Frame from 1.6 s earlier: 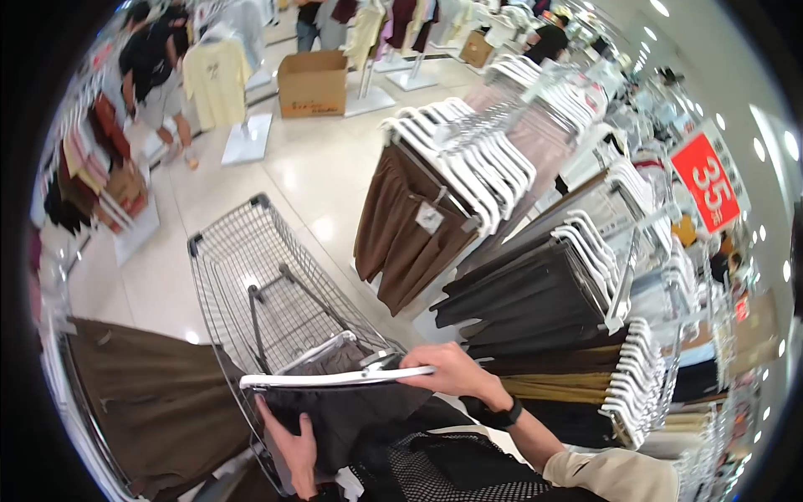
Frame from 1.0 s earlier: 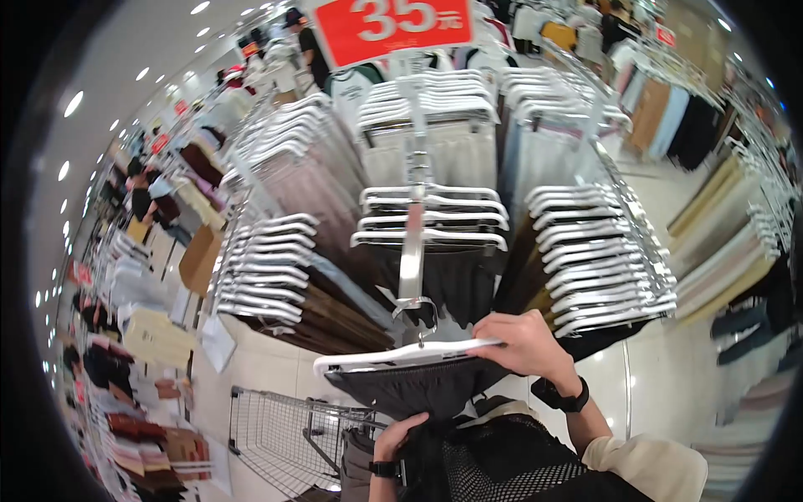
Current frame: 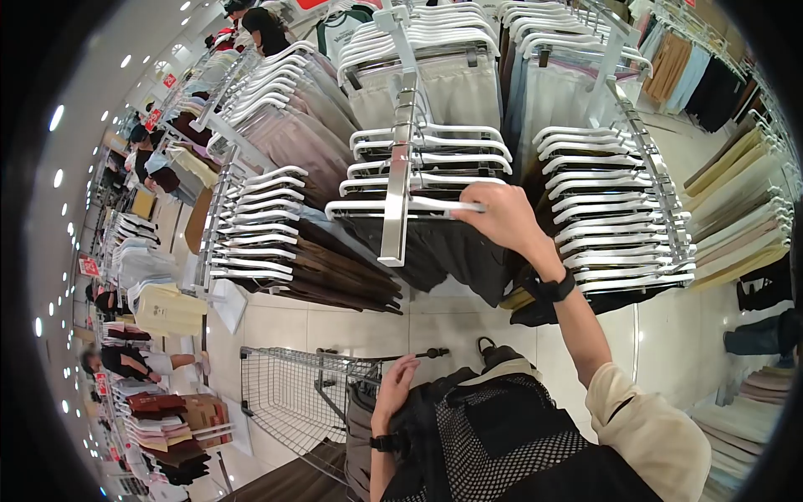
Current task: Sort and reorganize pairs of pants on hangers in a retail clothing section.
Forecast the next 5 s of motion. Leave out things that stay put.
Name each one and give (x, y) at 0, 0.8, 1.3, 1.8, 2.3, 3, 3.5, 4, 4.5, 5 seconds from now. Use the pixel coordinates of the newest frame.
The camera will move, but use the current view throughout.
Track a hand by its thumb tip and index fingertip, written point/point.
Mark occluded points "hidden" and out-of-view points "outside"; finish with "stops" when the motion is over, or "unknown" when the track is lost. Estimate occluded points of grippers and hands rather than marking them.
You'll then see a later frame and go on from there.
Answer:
charcoal pants on white hanger: (433, 245) (415, 233) (415, 233) (415, 233) (415, 233) (415, 233) (415, 233) (415, 233) hidden hidden
gray-brown pants on white hanger: (359, 433) (359, 433) (359, 433) (406, 416) (408, 416) (339, 447) (374, 398) (426, 319) (434, 245) (400, 225)
left hand: (411, 368)/(413, 356) (349, 418)/(350, 409) (355, 483)/(346, 478) (355, 491)/(347, 488) (355, 491)/(347, 487) (323, 480)/(303, 480) (364, 436)/(358, 407) (420, 374)/(410, 361) (398, 378)/(395, 361) (355, 406)/(348, 396)
right hand: (458, 213)/(469, 204) (418, 280)/(412, 264) (331, 416)/(328, 407) (351, 404)/(350, 392) (344, 400)/(339, 395) (296, 416)/(294, 410) (355, 376)/(359, 363) (457, 277)/(470, 267) (433, 208)/(442, 202) (432, 284)/(424, 281)

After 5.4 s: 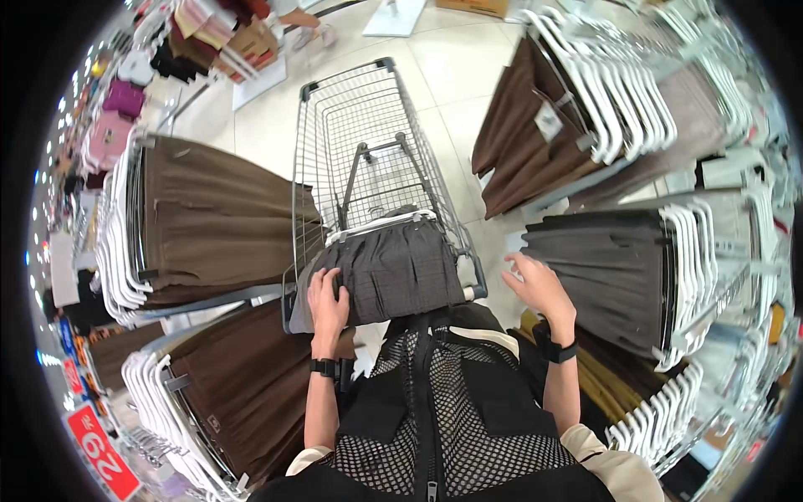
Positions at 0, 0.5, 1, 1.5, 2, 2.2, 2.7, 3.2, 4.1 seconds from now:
dark gray checked pants on white hanger: (391, 270) (391, 269) (418, 293) (372, 258) (427, 243) (496, 259) (569, 308) (592, 304) (608, 283)
left hand: (341, 289)/(334, 270) (311, 289)/(306, 276) (310, 286)/(309, 277) (312, 290)/(305, 274) (364, 275)/(377, 228) (449, 309)/(440, 305) (558, 356)/(535, 339) (554, 326)/(549, 308) (496, 283)/(499, 272)
right hand: (506, 275)/(511, 261) (389, 213)/(395, 204) (389, 221)/(392, 216) (353, 195)/(355, 187) (470, 217)/(474, 200) (590, 254)/(600, 237) (664, 371)/(673, 367) (669, 361)/(673, 355) (643, 337)/(644, 339)

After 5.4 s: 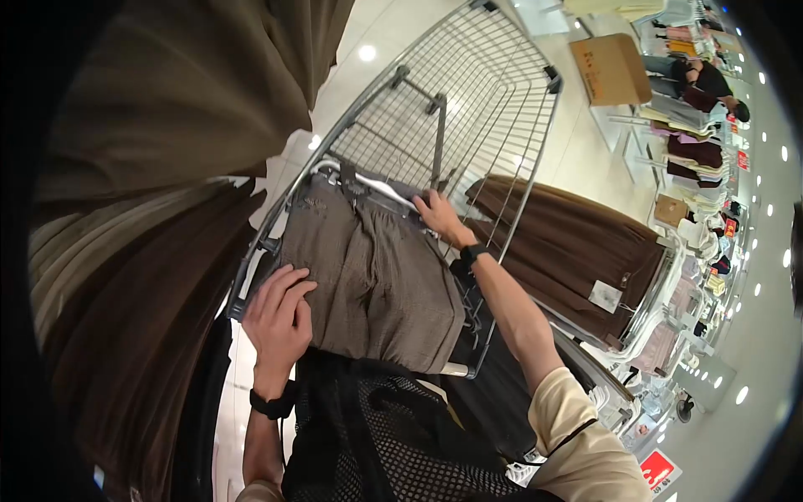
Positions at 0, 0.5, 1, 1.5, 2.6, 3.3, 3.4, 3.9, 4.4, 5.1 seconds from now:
gray-brown pants with black tag on hanger: (370, 276) (367, 282) (366, 277) (393, 283) (457, 402) (503, 390) (502, 378) (503, 370) stops
purple-gray pants on white hanger: hidden hidden hidden hidden (377, 253) (377, 253) (377, 253) (377, 253) (377, 253) (355, 247)
left hand: (296, 296)/(307, 286) (295, 296)/(308, 285) (297, 297)/(309, 286) (313, 301)/(321, 281) (430, 414)/(420, 392) (420, 455)/(420, 432) (418, 453)/(418, 431) (438, 420)/(445, 410) (323, 320)/(334, 302) (299, 285)/(312, 276)
right hand: (413, 200)/(426, 190) (399, 208)/(405, 185) (399, 194)/(406, 184) (505, 264)/(515, 252) (523, 494)/(523, 493) (547, 466)/(545, 462) (544, 457)/(542, 455) (504, 454)/(509, 453) (499, 348)/(501, 333) (430, 147)/(437, 158)

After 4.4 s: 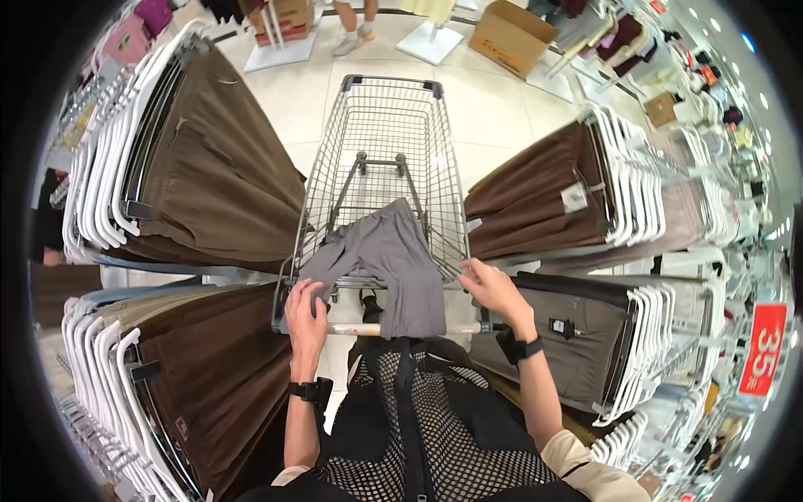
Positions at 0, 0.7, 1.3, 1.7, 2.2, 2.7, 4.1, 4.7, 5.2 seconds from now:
purple-gray pants on white hanger: (386, 257) (381, 293) (391, 305) (385, 274) (384, 249) (456, 311) (553, 345) stops
metal wire shopping cart: (383, 182) (383, 182) (383, 182) (383, 182) (383, 182) (383, 182) (379, 193) (395, 219) (407, 267)
left hand: (317, 301)/(319, 286) (307, 295)/(312, 287) (307, 292)/(313, 284) (308, 291)/(312, 282) (319, 306)/(319, 285) (405, 372)/(414, 354) (368, 335)/(369, 330) (382, 361)/(374, 354) (393, 420)/(386, 412)
right hand: (461, 278)/(464, 270) (390, 193)/(403, 198) (392, 223)/(399, 226) (396, 203)/(404, 203) (456, 247)/(473, 257) (569, 429)/(573, 439) (583, 421)/(600, 419) (428, 340)/(443, 346) (436, 397)/(454, 410)

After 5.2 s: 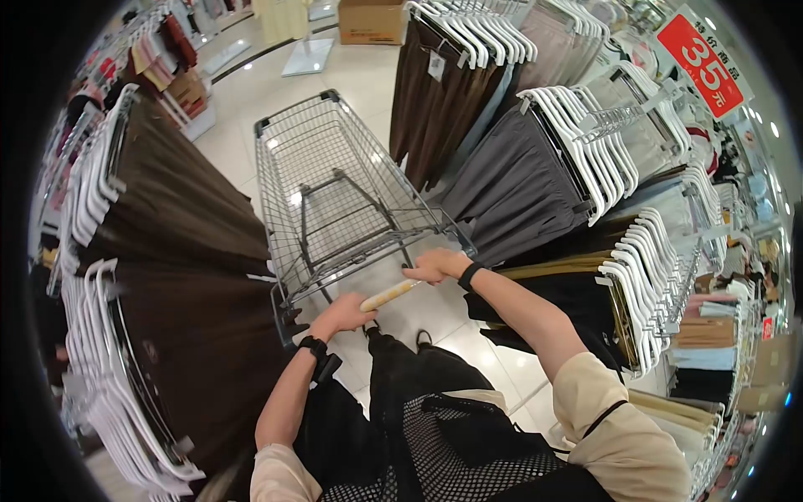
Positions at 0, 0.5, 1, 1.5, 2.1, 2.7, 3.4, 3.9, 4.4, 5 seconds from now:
metal wire shopping cart: (345, 201) (388, 255) (423, 329) (457, 367) (469, 410) (493, 441) (516, 467) (526, 469) (546, 443) (550, 442)
left hand: (375, 315)/(369, 314) (426, 379)/(415, 378) (465, 437)/(457, 435) (488, 463)/(478, 465) (501, 487)/(491, 489) outside outside outside outside outside
right hand: (407, 273)/(437, 284) (454, 339)/(476, 346) (492, 405)/(503, 402) (514, 436)/(518, 427) (526, 455)/(528, 449) (521, 496)/(521, 492) outside outside (554, 494)/(551, 493) (545, 497)/(542, 499)

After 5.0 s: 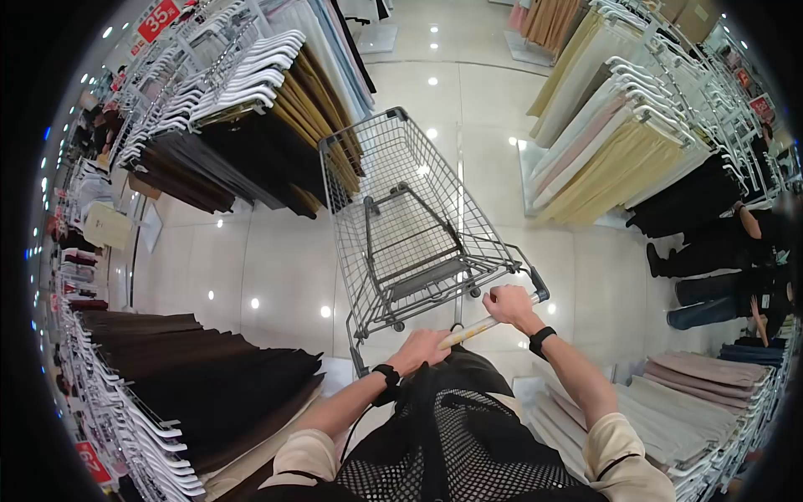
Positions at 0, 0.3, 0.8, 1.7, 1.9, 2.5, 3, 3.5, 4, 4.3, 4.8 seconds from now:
metal wire shopping cart: (408, 232) (413, 251) (425, 201) (422, 83) (419, 64) (415, 36) (411, 23) (389, 20) (366, 19) (357, 15) (337, 18)
left hand: (449, 349)/(449, 340) (440, 375)/(442, 367) (436, 321)/(438, 311) (414, 143)/(415, 144) (418, 114)/(420, 116) (422, 70)/(422, 72) (430, 49)/(430, 53) (422, 35)/(420, 39) (400, 28)/(398, 32) (384, 25)/(382, 29) (359, 29)/(357, 33)
right hand: (485, 297)/(496, 303) (488, 327)/(494, 333) (490, 276)/(494, 283) (457, 121)/(463, 132) (456, 100)/(463, 110) (450, 59)/(457, 66) (446, 37)/(453, 43) (433, 27)/(438, 31) (408, 20)/(413, 23) (391, 18)/(398, 21) (365, 19)/(370, 22)

